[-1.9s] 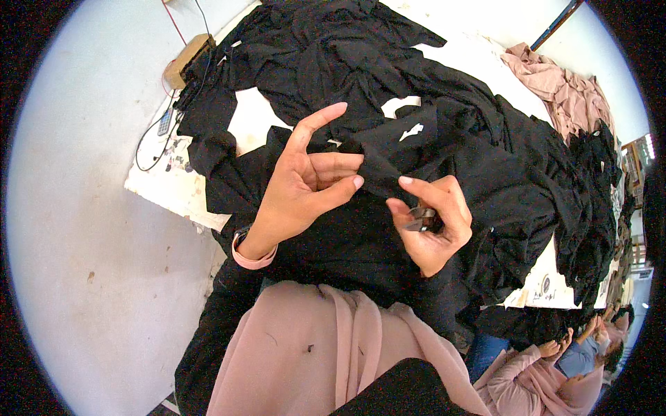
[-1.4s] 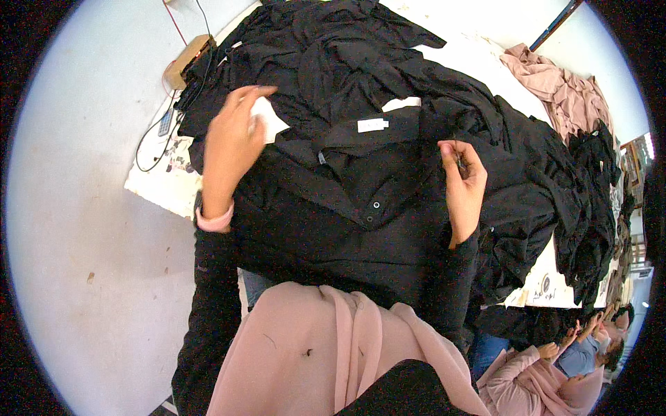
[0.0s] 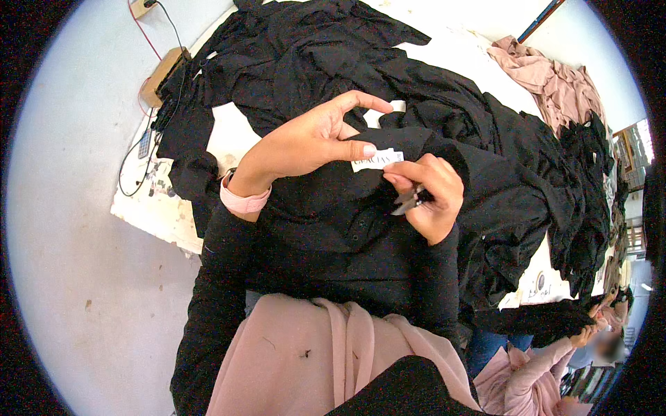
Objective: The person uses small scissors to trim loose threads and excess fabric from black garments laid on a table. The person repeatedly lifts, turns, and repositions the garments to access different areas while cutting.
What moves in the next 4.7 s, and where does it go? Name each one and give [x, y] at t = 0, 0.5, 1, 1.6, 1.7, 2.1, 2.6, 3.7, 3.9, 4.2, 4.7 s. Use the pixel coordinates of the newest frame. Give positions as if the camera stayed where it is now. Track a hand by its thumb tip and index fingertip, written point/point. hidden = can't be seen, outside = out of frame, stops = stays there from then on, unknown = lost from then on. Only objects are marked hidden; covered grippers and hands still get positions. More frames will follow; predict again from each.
small black thread snips: [412, 200] [429, 174] [410, 174] [398, 214] [385, 243] [400, 201] [391, 202] [352, 195] [385, 216] [423, 232] [397, 209]
black button-up shirt with pale lining: [343, 213] [341, 218] [343, 216] [338, 227] [338, 226] [340, 235] [341, 234] [336, 223] [336, 225] [355, 232] [362, 243]
left hand: [375, 154]/[392, 110] [370, 148]/[386, 99] [373, 148]/[387, 104] [377, 158]/[391, 102] [377, 151]/[383, 95] [388, 171]/[399, 105] [387, 169]/[400, 108] [363, 111]/[362, 133] [322, 82]/[355, 101] [327, 146]/[369, 150] [356, 209]/[388, 192]
right hand: [386, 177]/[390, 170] [414, 178]/[431, 161] [405, 180]/[413, 166] [398, 203]/[388, 179] [385, 229]/[373, 215] [399, 208]/[408, 190] [389, 208]/[395, 195] [364, 190]/[351, 169] [396, 205]/[390, 189] [408, 233]/[420, 204] [391, 216]/[405, 199]

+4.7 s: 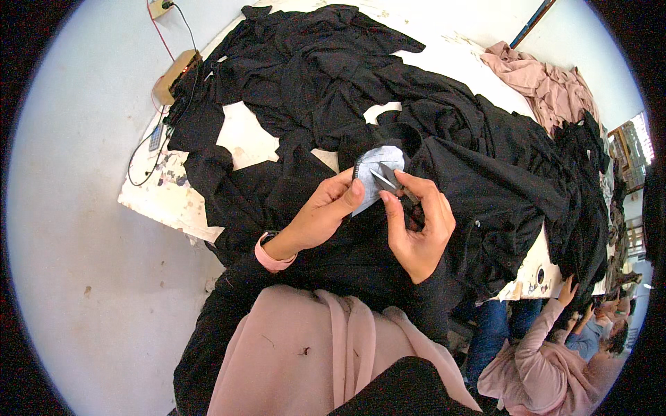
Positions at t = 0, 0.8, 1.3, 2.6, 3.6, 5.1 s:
small black thread snips: [393, 185] [396, 181] [388, 240] [407, 175] [415, 188] [362, 221]
black button-up shirt with pale lining: [362, 218] [366, 219] [358, 223] [339, 225] [351, 219] [339, 224]
left hand: [356, 184]/[385, 174] [366, 190]/[389, 175] [340, 167]/[374, 155] [371, 149]/[376, 117] [323, 161]/[349, 156] [360, 169]/[349, 168]
right hand: [388, 193]/[400, 175] [392, 189]/[404, 176] [372, 239]/[364, 228] [375, 169]/[389, 167] [377, 183]/[381, 191] [372, 213]/[357, 188]

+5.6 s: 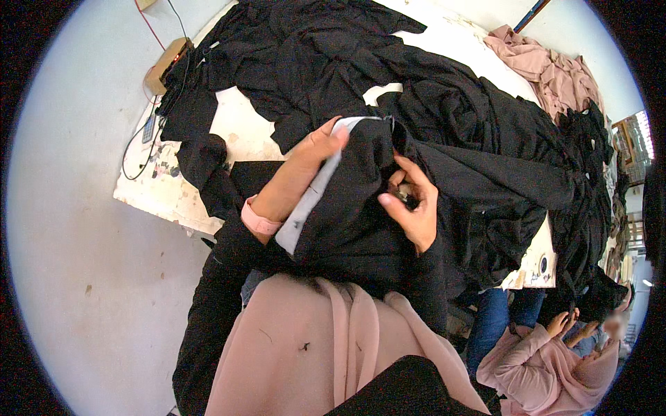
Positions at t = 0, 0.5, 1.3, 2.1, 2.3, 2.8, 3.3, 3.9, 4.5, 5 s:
small black thread snips: [404, 194] [402, 202] [441, 173] [412, 174] [422, 175] [422, 173] [414, 168] [442, 230] [419, 199] [417, 175]
black button-up shirt with pale lining: [359, 203] [365, 200] [381, 205] [380, 207] [380, 207] [380, 206] [378, 207] [375, 204] [374, 204] [324, 201]
left hand: [346, 129]/[365, 127] [362, 160]/[362, 122] [391, 178]/[371, 159] [383, 171]/[368, 140] [384, 169]/[373, 140] [384, 163]/[375, 138] [374, 151]/[385, 143] [352, 129]/[372, 136] [345, 126]/[366, 120] [280, 96]/[263, 125]
right hand: [376, 197]/[390, 154] [371, 191]/[380, 177] [416, 157]/[422, 170] [414, 184]/[423, 164] [418, 185]/[427, 165] [419, 182]/[428, 161] [413, 176]/[423, 158] [399, 203]/[409, 197] [394, 176]/[407, 177] [391, 155]/[392, 161]

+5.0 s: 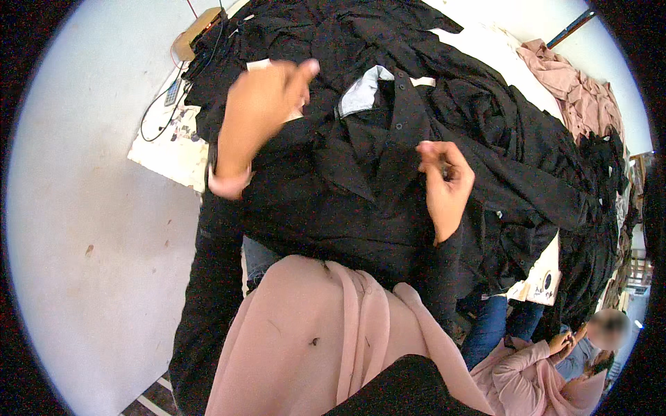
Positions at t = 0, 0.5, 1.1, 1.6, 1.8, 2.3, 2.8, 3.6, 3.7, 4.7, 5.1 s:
small black thread snips: [444, 168] [427, 154] [437, 195] [382, 159] [437, 160] [475, 157] [485, 166] [453, 176] [454, 176] [429, 168] [479, 182]
black button-up shirt with pale lining: [349, 182] [360, 181] [372, 167] [352, 165] [353, 170] [376, 180] [388, 184] [381, 199] [382, 199] [380, 190] [353, 178]
left hand: [318, 71]/[295, 99] [339, 129]/[366, 127] [278, 110]/[329, 83] [232, 103]/[282, 67] [227, 111]/[256, 55] [362, 130]/[362, 105] [372, 151]/[361, 134] [397, 181]/[382, 153] [401, 177]/[386, 154] [385, 161]/[370, 145] [230, 140]/[222, 113]
right hand: [422, 145]/[421, 151] [397, 142]/[399, 140] [399, 197]/[414, 159] [384, 156]/[382, 135] [418, 163]/[422, 153] [449, 148]/[454, 145] [470, 148]/[471, 143] [426, 164]/[430, 149] [425, 165]/[430, 149] [423, 169]/[439, 165] [458, 152]/[455, 173]

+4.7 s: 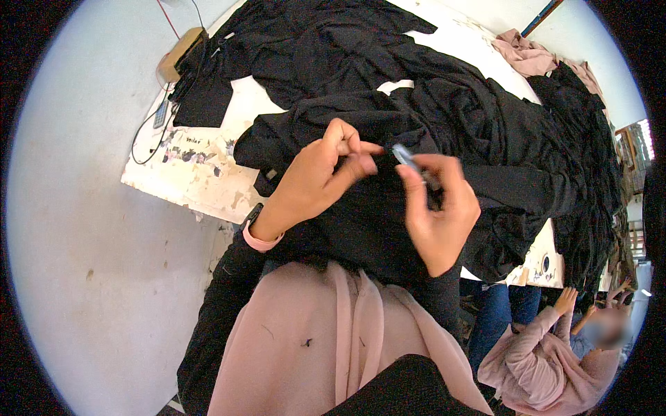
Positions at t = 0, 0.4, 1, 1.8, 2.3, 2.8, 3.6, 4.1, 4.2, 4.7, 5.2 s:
small black thread snips: [414, 166] [465, 174] [479, 149] [443, 185] [471, 151] [423, 170] [429, 137] [414, 142] [425, 154] [410, 147] [416, 128]
black button-up shirt with pale lining: [369, 192] [342, 184] [351, 186] [348, 175] [348, 158] [358, 171] [355, 179] stops
left hand: [372, 164]/[356, 150] [222, 157]/[212, 132] [302, 130]/[302, 112] [341, 203]/[348, 195] [243, 85]/[266, 37] [364, 153]/[336, 61] [373, 127]/[398, 98] [371, 136]/[398, 90] [370, 142]/[395, 88] [368, 141]/[396, 77] [362, 138]/[349, 94]
right hand: [408, 167]/[423, 163] [441, 148]/[441, 169] [436, 138]/[439, 133] [388, 170]/[385, 159] [462, 132]/[469, 127] [381, 151]/[389, 143] [408, 132]/[434, 126] [390, 139]/[402, 140] [389, 141]/[397, 143] [396, 143]/[420, 133] [395, 124]/[411, 116]

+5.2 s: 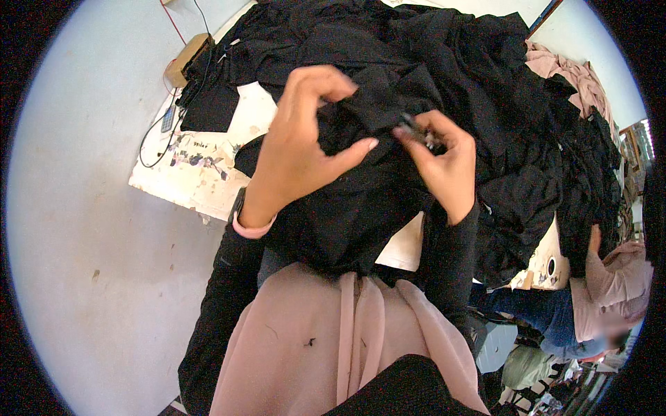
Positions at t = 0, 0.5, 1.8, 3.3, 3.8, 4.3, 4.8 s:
small black thread snips: [418, 132] [485, 118] [402, 152] [391, 161] [383, 181] [391, 157] [483, 198]
left hand: [366, 142]/[352, 99] [301, 142]/[295, 132] [356, 150]/[360, 98] [355, 153]/[355, 94] [361, 155]/[357, 94] [351, 149]/[345, 91] [222, 115]/[184, 79]
right hand: [399, 128]/[413, 121] [472, 101]/[486, 98] [383, 142]/[413, 136] [379, 160]/[401, 165] [387, 170]/[383, 154] [389, 161]/[400, 144] [466, 168]/[482, 169]

